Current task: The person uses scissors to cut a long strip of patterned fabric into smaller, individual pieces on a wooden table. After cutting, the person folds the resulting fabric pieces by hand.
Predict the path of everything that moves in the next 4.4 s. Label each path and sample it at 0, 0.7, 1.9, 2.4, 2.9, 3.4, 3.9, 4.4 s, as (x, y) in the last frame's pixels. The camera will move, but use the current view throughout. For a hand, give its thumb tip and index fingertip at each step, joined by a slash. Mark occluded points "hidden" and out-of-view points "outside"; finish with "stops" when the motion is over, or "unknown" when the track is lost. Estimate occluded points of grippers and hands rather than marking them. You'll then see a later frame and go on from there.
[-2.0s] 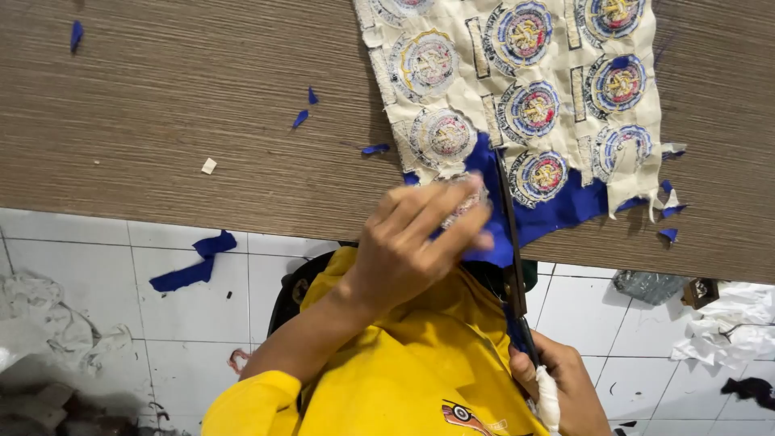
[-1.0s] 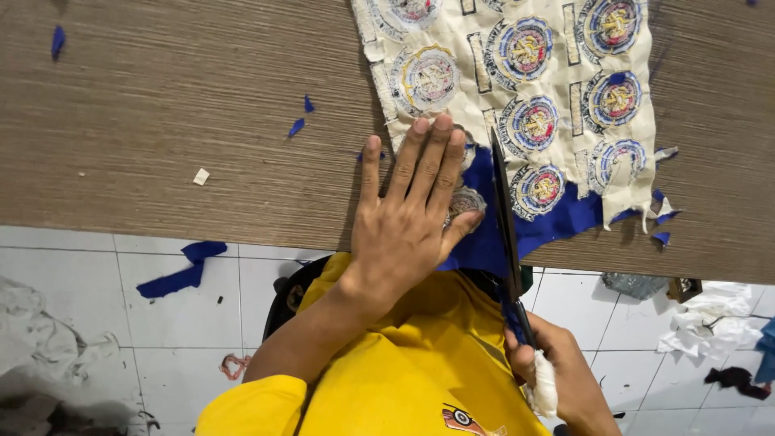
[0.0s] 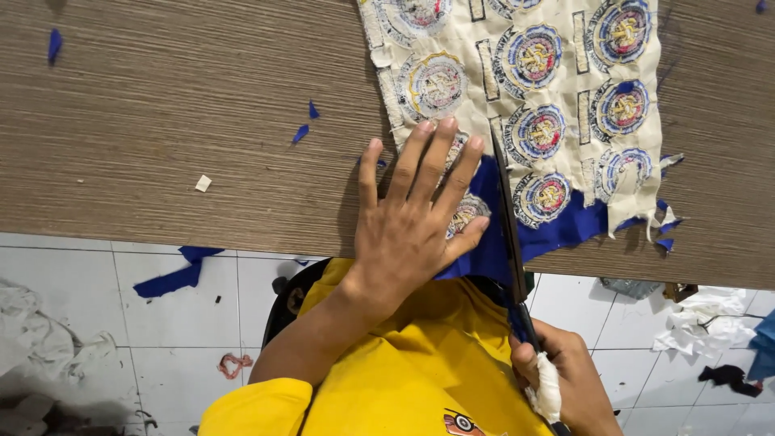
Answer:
large black scissors: (515, 279) (520, 273) (509, 237) (510, 233) (510, 231) stops
wide cream fabric sheet with emblems: (528, 107) (526, 93) (531, 58) stops
left hand: (489, 217)/(477, 138) (511, 229)/(486, 129) (405, 158)/(479, 114) (407, 156)/(475, 119) (406, 158)/(479, 120) (416, 156)/(481, 123) (433, 157)/(469, 110) (447, 155)/(458, 117)
right hand: (517, 337)/(524, 365) (557, 342)/(529, 363) (514, 307)/(514, 322) (513, 299)/(507, 325) (510, 286)/(507, 317) (511, 293)/(506, 316) (504, 288)/(503, 317) (503, 289)/(513, 323)

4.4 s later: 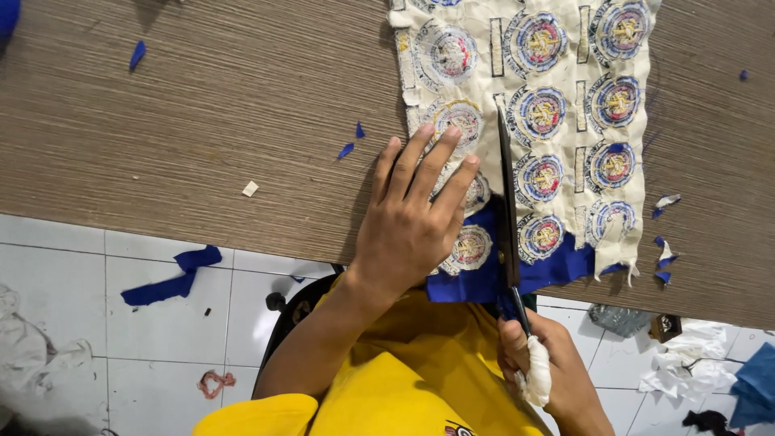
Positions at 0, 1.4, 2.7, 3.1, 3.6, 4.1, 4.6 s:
large black scissors: (511, 259) (515, 240) (516, 218) (519, 217) (519, 216) (515, 210) (513, 191)
left hand: (462, 192)/(474, 160) (486, 172)/(474, 107) (484, 192)/(480, 127) (486, 194)/(480, 133) (487, 195)/(481, 134) (484, 196)/(478, 135) (482, 201)/(477, 138)
right hand: (505, 319)/(512, 352) (513, 296)/(517, 333) (513, 282)/(510, 310) (521, 289)/(517, 310) (540, 273)/(508, 304) (507, 271)/(507, 298) (509, 257)/(529, 290)

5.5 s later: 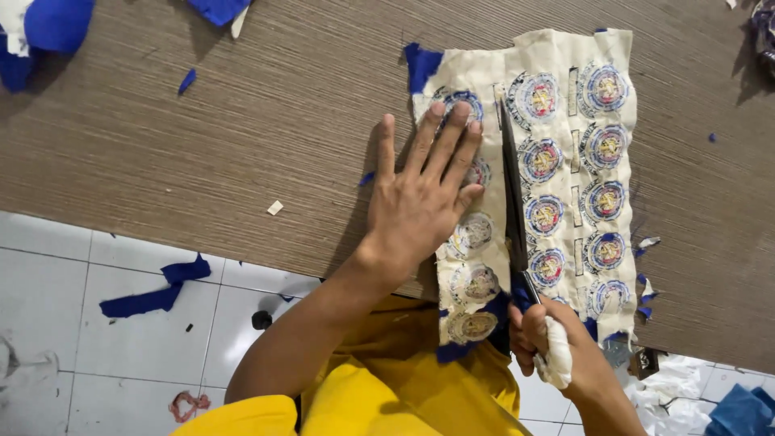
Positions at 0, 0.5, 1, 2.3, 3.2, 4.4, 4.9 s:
large black scissors: (517, 245) (516, 245) (518, 240) (515, 220) (515, 203) (521, 177) (549, 171)
wide cream fabric sheet with emblems: (535, 200) (538, 200) (540, 199) (546, 192) (543, 190) (577, 180) (577, 180)
narrow cream fabric strip with emblems: hidden hidden hidden hidden hidden (475, 241) (511, 258)
left hand: (486, 186)/(480, 121) (486, 190)/(477, 120) (485, 193)/(475, 121) (484, 195)/(472, 122) (484, 197)/(473, 123) (501, 223)/(474, 130) (536, 243)/(504, 138)
right hand: (533, 295)/(527, 335) (517, 299)/(528, 338) (526, 296)/(542, 337) (509, 294)/(534, 310) (522, 284)/(532, 289) (543, 209)/(527, 254) (564, 228)/(557, 254)

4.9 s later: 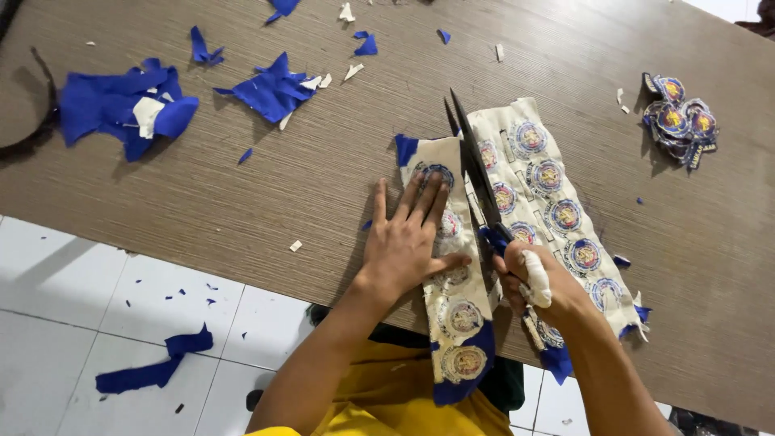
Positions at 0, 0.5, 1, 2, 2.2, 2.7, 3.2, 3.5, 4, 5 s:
large black scissors: (488, 210) (687, 299) (705, 371) (642, 388) (635, 391) (627, 402) outside outside outside outside
wide cream fabric sheet with emblems: (542, 224) (542, 224) (552, 213) (539, 204) (543, 205) (573, 213) (571, 208) (584, 216) (588, 217) (592, 220)
narrow cream fabric strip with emblems: (451, 266) (465, 252) (444, 242) stops
thin white fabric scrap: (495, 293) (495, 293) (495, 293) (618, 182) (621, 178) (684, 207) (723, 230) stops
left hand: (475, 259)/(445, 186) (476, 254)/(429, 161) (562, 281)/(536, 225) (643, 232)/(655, 196) (638, 262)/(690, 211) (677, 260)/(703, 224) (612, 295)/(619, 242) (605, 371)/(602, 315) (610, 324)/(599, 330) (617, 351)/(606, 333)
right hand: (507, 252)/(508, 277) (685, 375)/(662, 367) outside/(664, 435) outside outside outside outside outside outside outside

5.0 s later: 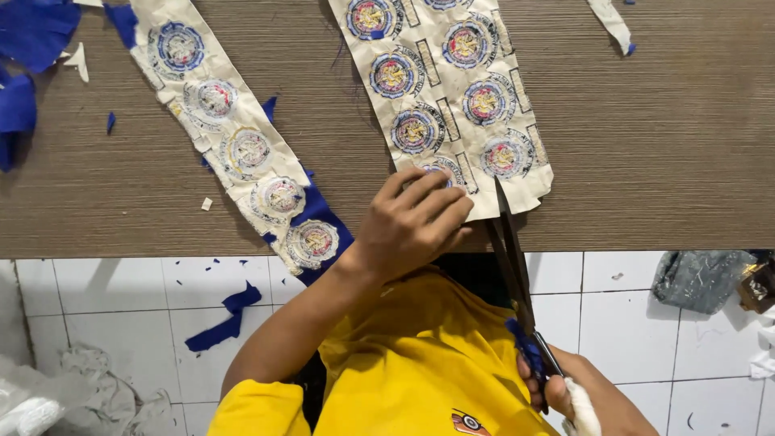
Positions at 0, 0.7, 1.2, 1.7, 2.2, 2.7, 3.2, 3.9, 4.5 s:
large black scissors: (521, 309) (514, 285) (512, 285) (507, 279) (508, 280) (505, 279) stops
wide cream fabric sheet with emblems: (436, 67) (432, 68) (429, 67) (435, 77) (432, 79) (450, 102) (453, 111) stops
left hand: (478, 221)/(467, 203) (463, 213)/(470, 208) (458, 214)/(467, 210) (464, 219)/(469, 218) (458, 220)/(464, 218) (467, 249)/(476, 249) (466, 260)/(476, 260) (466, 261)/(475, 260) (464, 261)/(469, 260)
right hand: (555, 370)/(523, 383) (523, 340)/(527, 364) (527, 341)/(528, 367) (515, 338)/(520, 363) (508, 337)/(520, 365) (519, 346)/(511, 360) (513, 345)/(500, 360) (510, 341)/(504, 362) (505, 340)/(508, 367)

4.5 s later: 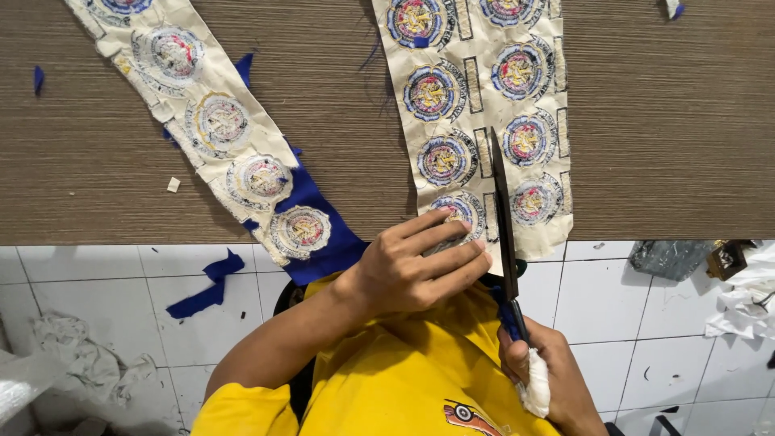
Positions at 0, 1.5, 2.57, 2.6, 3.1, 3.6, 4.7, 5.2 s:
large black scissors: (509, 271) (497, 271) (495, 261) (496, 261) (491, 242) (493, 244) (492, 241) (487, 237)
wide cream fabric sheet with emblems: (475, 87) (466, 123) (464, 125) (463, 124) (464, 126) (464, 127) (462, 105) (461, 105)
left hand: (482, 261)/(487, 259) (466, 199)/(457, 126) (456, 192)/(451, 127) (455, 192)/(450, 127) (454, 198)/(453, 132) (453, 197)/(454, 134) (462, 173)/(445, 104) (461, 175)/(444, 105)
right hand: (515, 337)/(513, 359) (502, 342)/(499, 361) (491, 326)/(496, 347) (491, 325)/(497, 347) (491, 309)/(491, 331) (488, 306)/(492, 331) (492, 314)/(488, 329) (485, 309)/(484, 326)

